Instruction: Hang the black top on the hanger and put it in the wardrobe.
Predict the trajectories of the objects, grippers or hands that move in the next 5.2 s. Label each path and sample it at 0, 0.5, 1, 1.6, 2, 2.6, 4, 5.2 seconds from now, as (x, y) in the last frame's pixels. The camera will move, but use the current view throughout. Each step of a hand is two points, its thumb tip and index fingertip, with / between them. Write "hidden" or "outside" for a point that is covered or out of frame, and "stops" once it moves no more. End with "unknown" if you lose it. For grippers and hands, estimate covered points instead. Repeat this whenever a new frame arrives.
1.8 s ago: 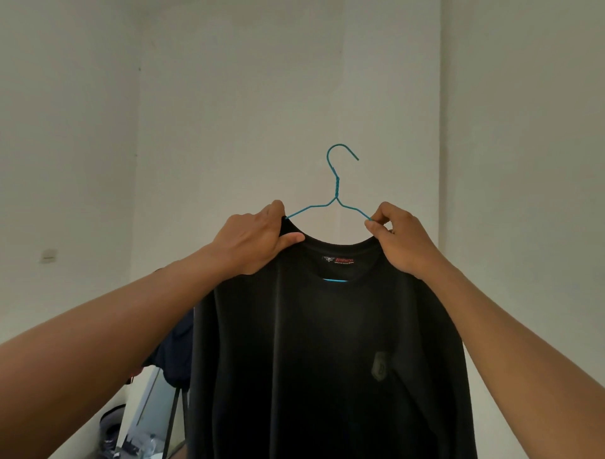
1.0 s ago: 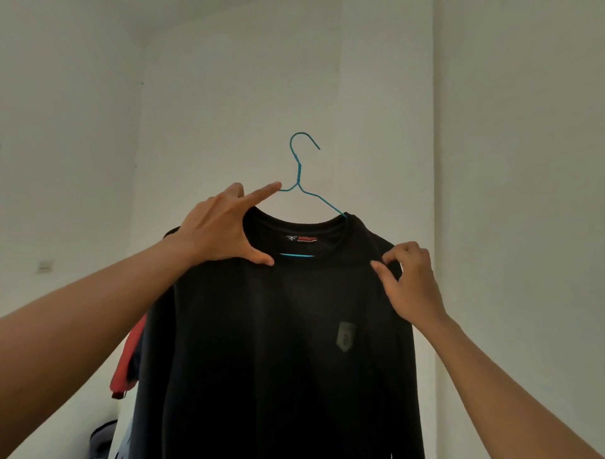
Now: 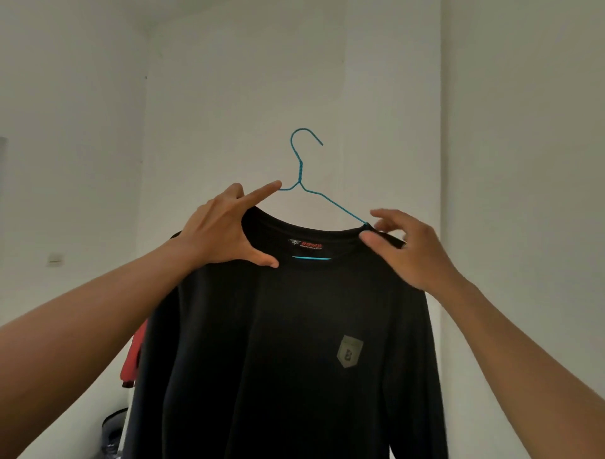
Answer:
black long-sleeved top: (293, 341) (334, 378) hidden hidden hidden hidden hidden hidden
turquoise wire hanger: (301, 182) (334, 199) hidden hidden hidden hidden hidden hidden
left hand: (278, 263)/(276, 179) (281, 313)/(275, 209) (254, 350)/(263, 184) unknown
right hand: (365, 231)/(370, 210) (394, 227)/(386, 222) (366, 360)/(431, 209) unknown

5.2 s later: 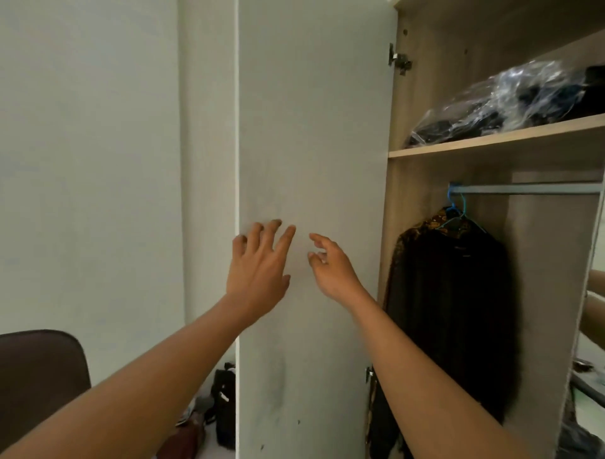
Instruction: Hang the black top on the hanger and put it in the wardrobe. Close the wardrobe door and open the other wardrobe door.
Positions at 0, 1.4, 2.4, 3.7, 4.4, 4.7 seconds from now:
white wardrobe door: (312, 246) (478, 239) outside stops
left hand: (288, 279)/(288, 225) (536, 373)/(529, 263) outside unknown
right hand: (311, 252)/(310, 233) (531, 235)/(581, 129) outside unknown

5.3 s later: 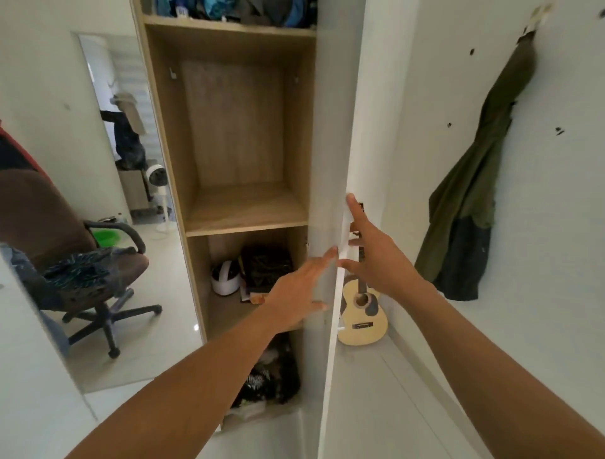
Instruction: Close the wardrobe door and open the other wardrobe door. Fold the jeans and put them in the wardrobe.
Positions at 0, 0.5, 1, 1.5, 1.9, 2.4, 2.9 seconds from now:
white wardrobe door: (331, 213) (371, 204) (364, 212) (364, 212) hidden hidden hidden
left hand: (332, 303)/(335, 245) (408, 304)/(412, 239) (406, 291)/(407, 238) (251, 339)/(234, 290) outside unknown
right hand: (330, 262)/(352, 193) (415, 252)/(446, 188) (418, 248)/(453, 194) (266, 311)/(265, 279) outside outside outside

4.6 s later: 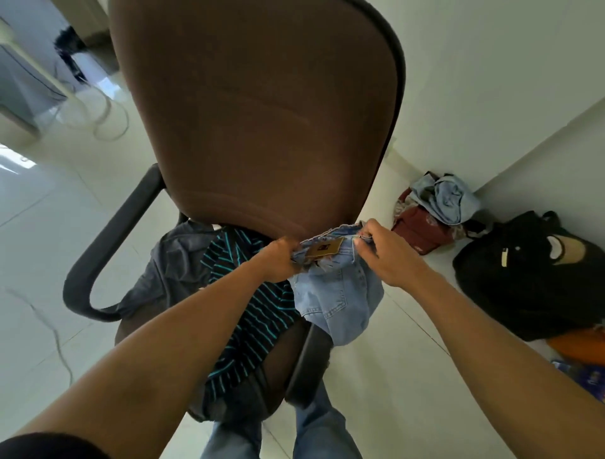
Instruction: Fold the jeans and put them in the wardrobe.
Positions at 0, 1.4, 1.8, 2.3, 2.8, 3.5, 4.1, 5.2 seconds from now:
light blue jeans: (337, 284) outside hidden hidden hidden hidden hidden hidden
left hand: (303, 268)/(298, 258) outside unknown

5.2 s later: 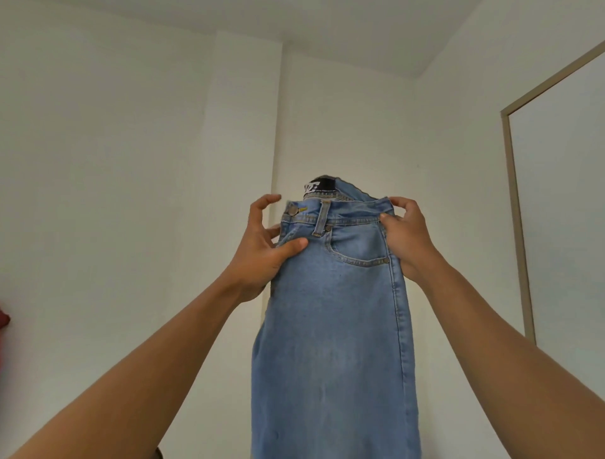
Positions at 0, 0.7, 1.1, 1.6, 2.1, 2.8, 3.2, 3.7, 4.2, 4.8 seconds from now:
light blue jeans: (336, 331) (343, 315) (328, 312) (311, 321) (317, 319) (329, 361) (316, 352) (294, 351) (295, 359) (303, 362)
left hand: (306, 243)/(286, 203) (316, 217)/(328, 203) (320, 200)/(329, 184) (318, 206)/(318, 190) (313, 229)/(301, 193) (306, 303)/(273, 254) (293, 266)/(254, 226) (280, 274)/(250, 230) (275, 297)/(241, 256) (283, 276)/(245, 234)
right hand: (383, 212)/(387, 198) (395, 200)/(406, 195) (377, 307)/(362, 293) (347, 291)/(327, 272) (339, 290)/(357, 249) (353, 277)/(349, 275) (370, 275)/(394, 255) (323, 321)/(329, 302) (341, 282)/(349, 260) (341, 309)/(361, 282)

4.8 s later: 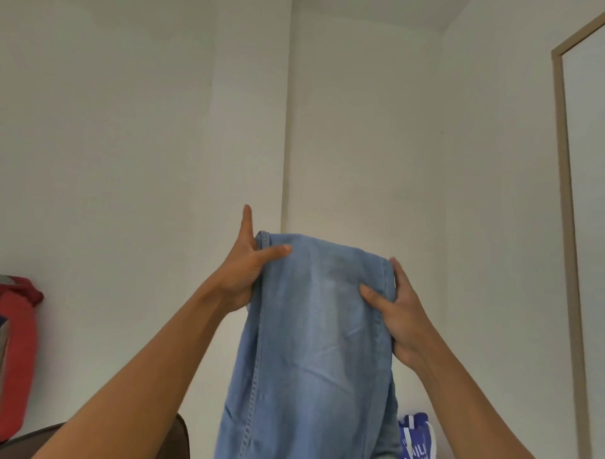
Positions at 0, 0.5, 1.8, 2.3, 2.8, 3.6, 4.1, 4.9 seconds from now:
light blue jeans: (317, 341) (318, 349) (316, 364) (318, 330) (334, 282) (320, 288) (322, 349) (326, 397)
left hand: (292, 248)/(250, 204) (284, 259)/(253, 212) (289, 278)/(273, 233) (300, 246)/(276, 190) (320, 172)/(282, 105) (330, 197)/(283, 134) (297, 327)/(259, 283) (306, 363)/(274, 299)
right hand: (358, 284)/(381, 255) (350, 269)/(373, 243) (351, 261)/(366, 233) (353, 243)/(385, 213) (343, 314)/(348, 297) (333, 306)/(350, 267) (333, 296)/(346, 259) (349, 347)/(367, 312)

